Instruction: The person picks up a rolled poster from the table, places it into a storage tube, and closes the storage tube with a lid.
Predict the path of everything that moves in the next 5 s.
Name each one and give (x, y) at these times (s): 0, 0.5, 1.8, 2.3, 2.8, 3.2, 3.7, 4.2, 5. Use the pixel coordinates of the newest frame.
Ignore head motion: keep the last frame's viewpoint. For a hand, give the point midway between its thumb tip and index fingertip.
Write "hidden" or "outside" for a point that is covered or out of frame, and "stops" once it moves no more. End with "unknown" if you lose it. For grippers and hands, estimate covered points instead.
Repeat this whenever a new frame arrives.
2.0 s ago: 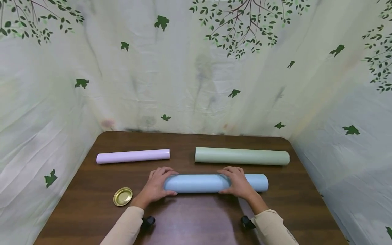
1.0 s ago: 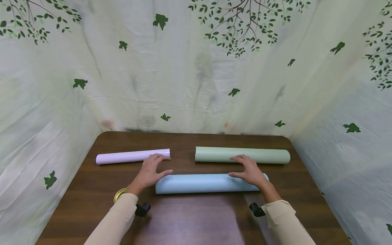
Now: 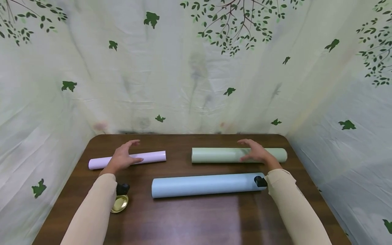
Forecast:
rolled lavender poster: (130, 159) (130, 159) (130, 159) (131, 158) (132, 152) (133, 152) (134, 153) (137, 154) (139, 154)
left hand: (136, 150) (126, 158) (126, 160) (126, 158) (127, 153) (127, 153) (128, 154) (131, 155) (133, 154)

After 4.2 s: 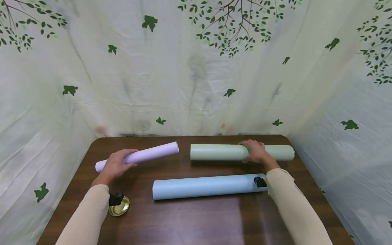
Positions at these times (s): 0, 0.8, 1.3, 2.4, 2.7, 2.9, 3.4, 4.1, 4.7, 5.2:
rolled lavender poster: (137, 157) (139, 156) (139, 159) (149, 161) (149, 162) (152, 162) (159, 163) (166, 163) (170, 164) (173, 163)
pale green storage tube: (242, 152) (244, 152) (243, 153) (241, 155) (241, 155) (241, 155) (241, 157) (238, 159) stops
left hand: (131, 158) (133, 157) (134, 160) (144, 161) (144, 162) (146, 163) (153, 164) (159, 164) (163, 165) (167, 165)

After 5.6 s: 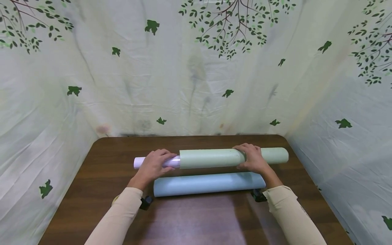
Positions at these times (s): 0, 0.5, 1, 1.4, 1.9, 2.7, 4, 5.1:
rolled lavender poster: (175, 162) (174, 163) (175, 163) (175, 163) (172, 161) (168, 159) (168, 161) (167, 164)
left hand: (170, 163) (171, 162) (173, 163) (173, 163) (161, 153) (137, 152) (139, 161) (142, 162)

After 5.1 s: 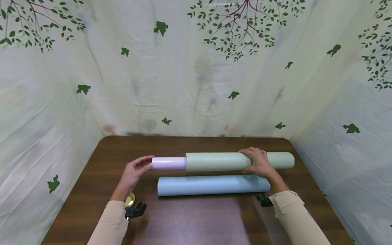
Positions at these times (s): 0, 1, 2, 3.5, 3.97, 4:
rolled lavender poster: (171, 163) (172, 165) (177, 164) (181, 164) hidden hidden
left hand: (147, 161) (155, 163) (165, 162) (175, 164) stops

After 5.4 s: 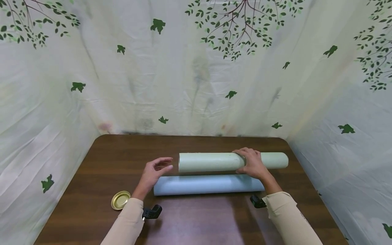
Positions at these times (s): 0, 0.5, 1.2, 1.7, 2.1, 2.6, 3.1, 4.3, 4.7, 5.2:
round gold lid: (121, 200) (121, 200) (121, 200) (122, 200) (122, 201) (125, 196) (130, 190) (137, 175) (142, 170) (151, 166)
left hand: (166, 163) (141, 170) (120, 196) (119, 201) (119, 203) (122, 199) (127, 192) (134, 175) (139, 170) (148, 166)

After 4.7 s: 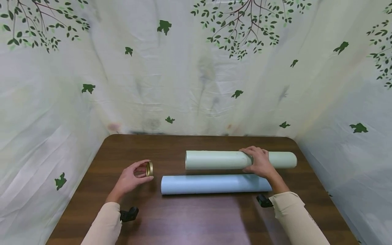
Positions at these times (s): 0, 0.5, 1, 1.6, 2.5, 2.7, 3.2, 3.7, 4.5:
round gold lid: (149, 169) (158, 165) (166, 161) (175, 160) (184, 160) stops
left hand: (146, 169) (155, 165) (163, 162) (172, 161) (181, 161) (181, 161) (181, 160) (180, 158) (178, 157)

